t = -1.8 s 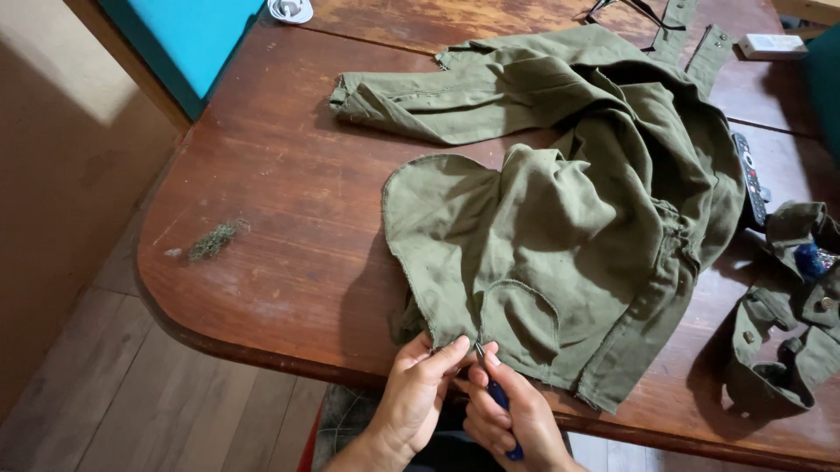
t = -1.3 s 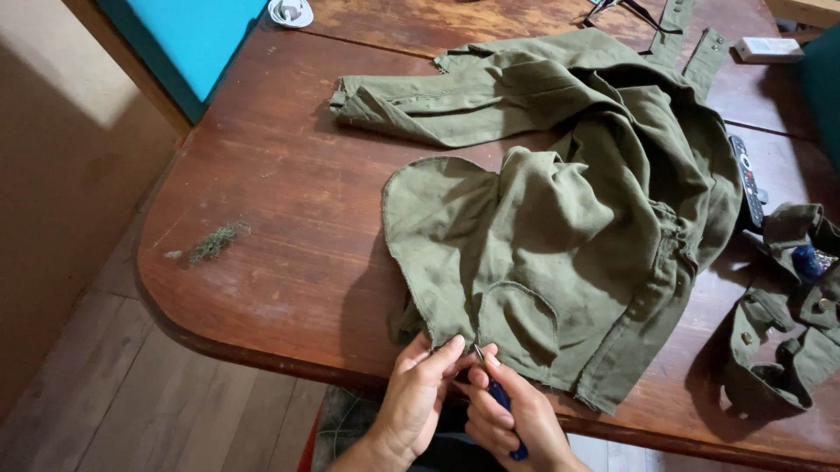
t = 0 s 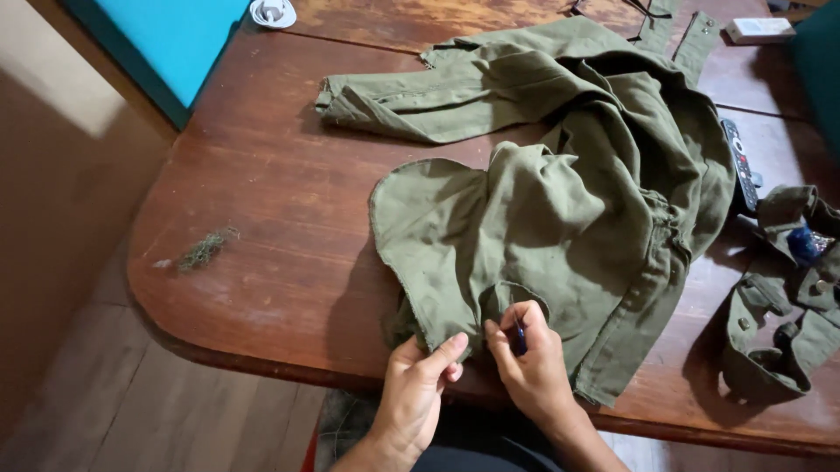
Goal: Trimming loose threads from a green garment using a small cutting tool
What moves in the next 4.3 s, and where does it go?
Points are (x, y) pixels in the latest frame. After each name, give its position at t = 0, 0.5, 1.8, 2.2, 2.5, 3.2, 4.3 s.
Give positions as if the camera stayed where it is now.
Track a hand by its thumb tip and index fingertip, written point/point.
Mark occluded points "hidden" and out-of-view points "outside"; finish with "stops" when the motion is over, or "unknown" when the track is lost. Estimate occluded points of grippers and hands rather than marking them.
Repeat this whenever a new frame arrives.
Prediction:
blue thread snips: (517, 336) (522, 330) (506, 387) (504, 384) (502, 388) (503, 388) (499, 381)
left hand: (465, 338)/(459, 337) (459, 333)/(450, 334) (470, 337)/(464, 357) (468, 335)/(457, 368) (470, 336)/(462, 361) (471, 335)/(460, 373) (464, 334)/(460, 357)
right hand: (489, 325)/(504, 332) (490, 318)/(508, 330) (502, 355)/(490, 393) (501, 353)/(491, 391) (500, 357)/(486, 394) (495, 356)/(488, 391) (491, 347)/(485, 385)

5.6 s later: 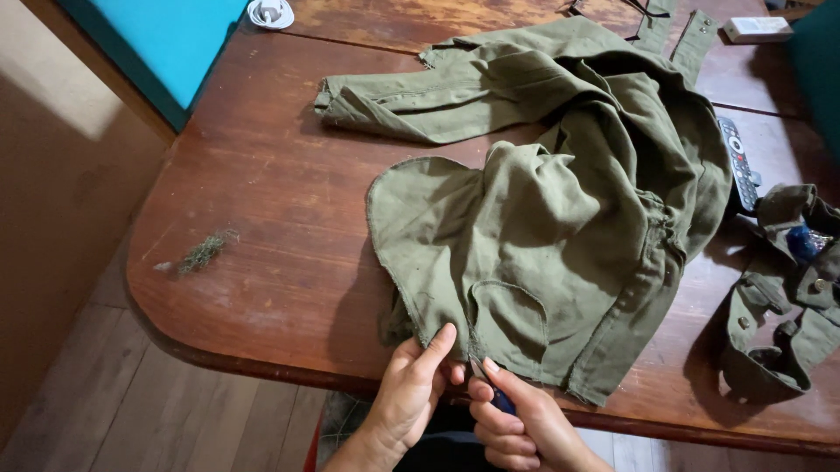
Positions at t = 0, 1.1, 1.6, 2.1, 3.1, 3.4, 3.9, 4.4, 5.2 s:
blue thread snips: (493, 391) (532, 376) (513, 360) (515, 359) (487, 383) (490, 383) (491, 380) (488, 373) (499, 369)
left hand: (451, 327)/(451, 358) (468, 342)/(453, 376) (450, 333)/(444, 342) (448, 334)/(440, 337) (450, 347)/(428, 371) (445, 344)/(430, 354) (463, 344)/(428, 358) (442, 337)/(436, 356) (458, 334)/(447, 332)
right hand: (486, 360)/(484, 395) (479, 389)/(514, 371) (495, 356)/(506, 353) (496, 357)/(505, 356) (466, 372)/(470, 365) (470, 367)/(472, 365) (465, 376)/(475, 365) (469, 361)/(474, 357) (476, 354)/(478, 358)

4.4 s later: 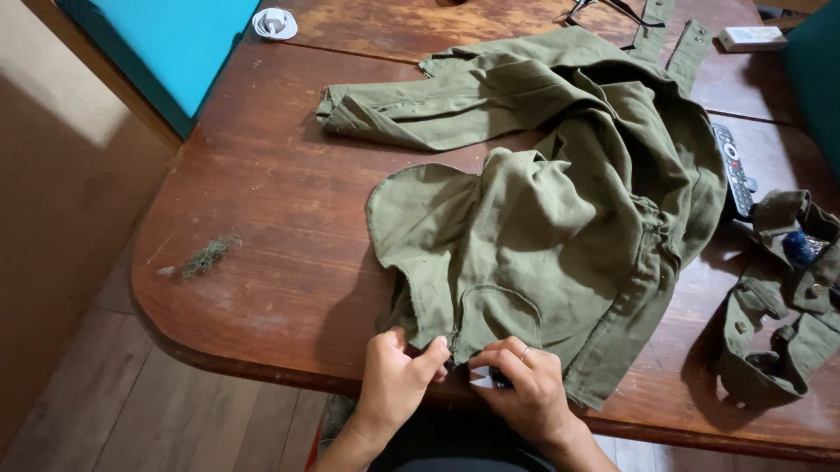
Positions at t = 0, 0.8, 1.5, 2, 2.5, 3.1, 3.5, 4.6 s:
blue thread snips: (490, 378) (500, 374) (504, 370) (509, 363) (478, 371) (477, 370) (476, 368) (574, 263)
left hand: (443, 341)/(438, 361) (459, 339)/(448, 337) (445, 331)/(446, 322) (447, 333)/(449, 328) (447, 332)/(442, 343) (448, 334)/(443, 346) (447, 330)/(445, 336) (490, 272)/(484, 233)
right hand: (470, 365)/(475, 362) (477, 359)/(479, 362) (479, 358)/(484, 361) (469, 372)/(485, 359) (473, 343)/(459, 374) (471, 344)/(464, 374) (471, 342)/(463, 368) (544, 269)/(541, 272)

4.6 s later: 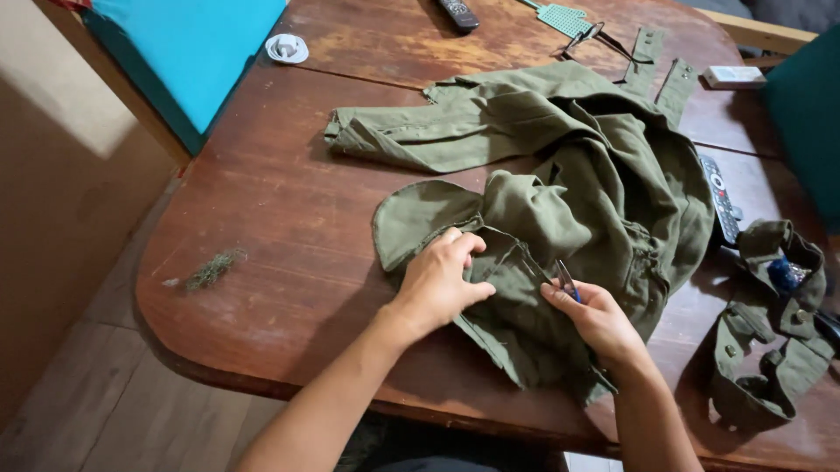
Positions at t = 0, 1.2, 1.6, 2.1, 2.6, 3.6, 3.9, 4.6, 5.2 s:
blue thread snips: (568, 285) (566, 288) (530, 316) (535, 269) (537, 267) (538, 270) (532, 286) (525, 283) (524, 285)
left hand: (488, 291)/(482, 254) (497, 272)/(496, 266) (493, 270)/(499, 261) (487, 281)/(492, 277) stops
right hand: (539, 290)/(536, 292) (541, 290)/(537, 288) (506, 306)/(502, 303) (503, 274)/(503, 268) (502, 276)/(503, 268) (503, 277)/(506, 273) (501, 288)/(506, 278) stops

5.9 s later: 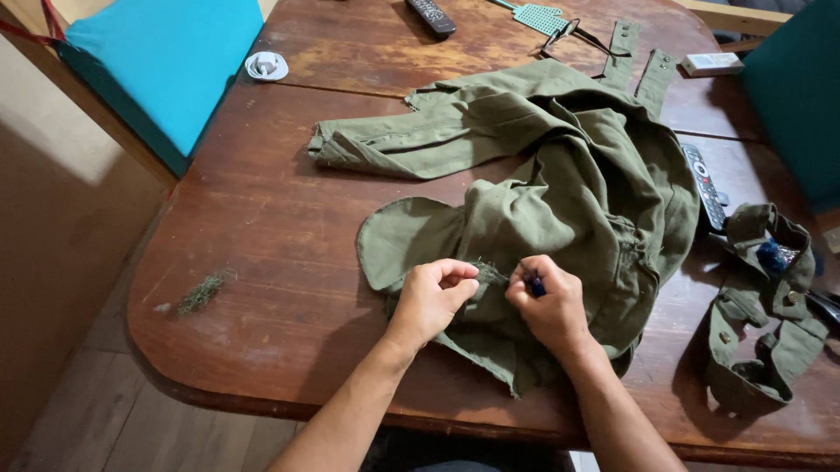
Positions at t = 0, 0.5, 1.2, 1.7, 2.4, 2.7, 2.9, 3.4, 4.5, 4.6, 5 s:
olive green jacket: (546, 228) (546, 229) (546, 229) (546, 228) (548, 228) (566, 224) (566, 208) (534, 200) (545, 202) (549, 207) (553, 237)
blue thread snips: (534, 283) (510, 290) (537, 286) (513, 288) (548, 271) (396, 260) (281, 245) (230, 251) (272, 222) (280, 230) (442, 309)
left hand: (474, 284)/(477, 275) (479, 284)/(480, 277) (475, 278)/(478, 276) (474, 277)/(478, 274) (475, 278)/(477, 269) (504, 292)/(510, 279) (515, 297)/(520, 278) (489, 282)/(491, 267) (494, 286)/(497, 268) (493, 288)/(498, 269) (452, 286)/(472, 282)
right hand: (515, 282)/(515, 276) (491, 290)/(497, 277) (517, 283)/(518, 275) (492, 290)/(497, 281) (522, 269)/(521, 268) (373, 281)/(381, 270) (271, 267)/(283, 270) (220, 274)/(230, 263) (256, 254)/(258, 233) (264, 248)/(268, 223) (435, 324)/(424, 298)

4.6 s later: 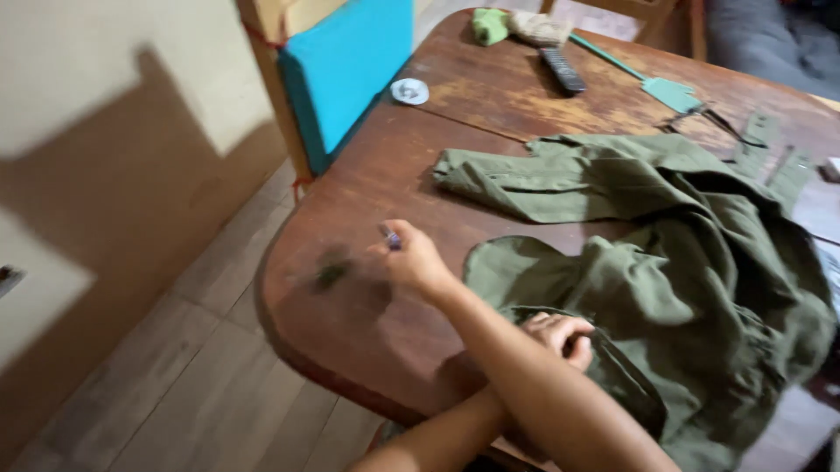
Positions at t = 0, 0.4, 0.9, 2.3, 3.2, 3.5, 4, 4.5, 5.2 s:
olive green jacket: (660, 278) (655, 308) (669, 299) (667, 297) (667, 297) (669, 297) (668, 296) (669, 302) (671, 305)
blue thread snips: (391, 237) (538, 351) (646, 382) (633, 353) (639, 357) (637, 358) (633, 364) (634, 395) (681, 465)
left hand: (583, 342)/(590, 325) (537, 330)/(558, 331) (580, 339)/(578, 327) (586, 346)/(595, 341) (576, 346)/(590, 340) (575, 346)/(587, 343) (581, 351)/(593, 352) (625, 403)/(610, 378) (611, 398)/(601, 389)
right hand: (376, 250)/(381, 229) (528, 363)/(523, 335) (609, 370)/(608, 372) (607, 366)/(598, 356) (603, 373)/(602, 358) (605, 378)/(601, 358) (604, 379)/(593, 361) (606, 408)/(598, 391) (680, 418)/(641, 435)

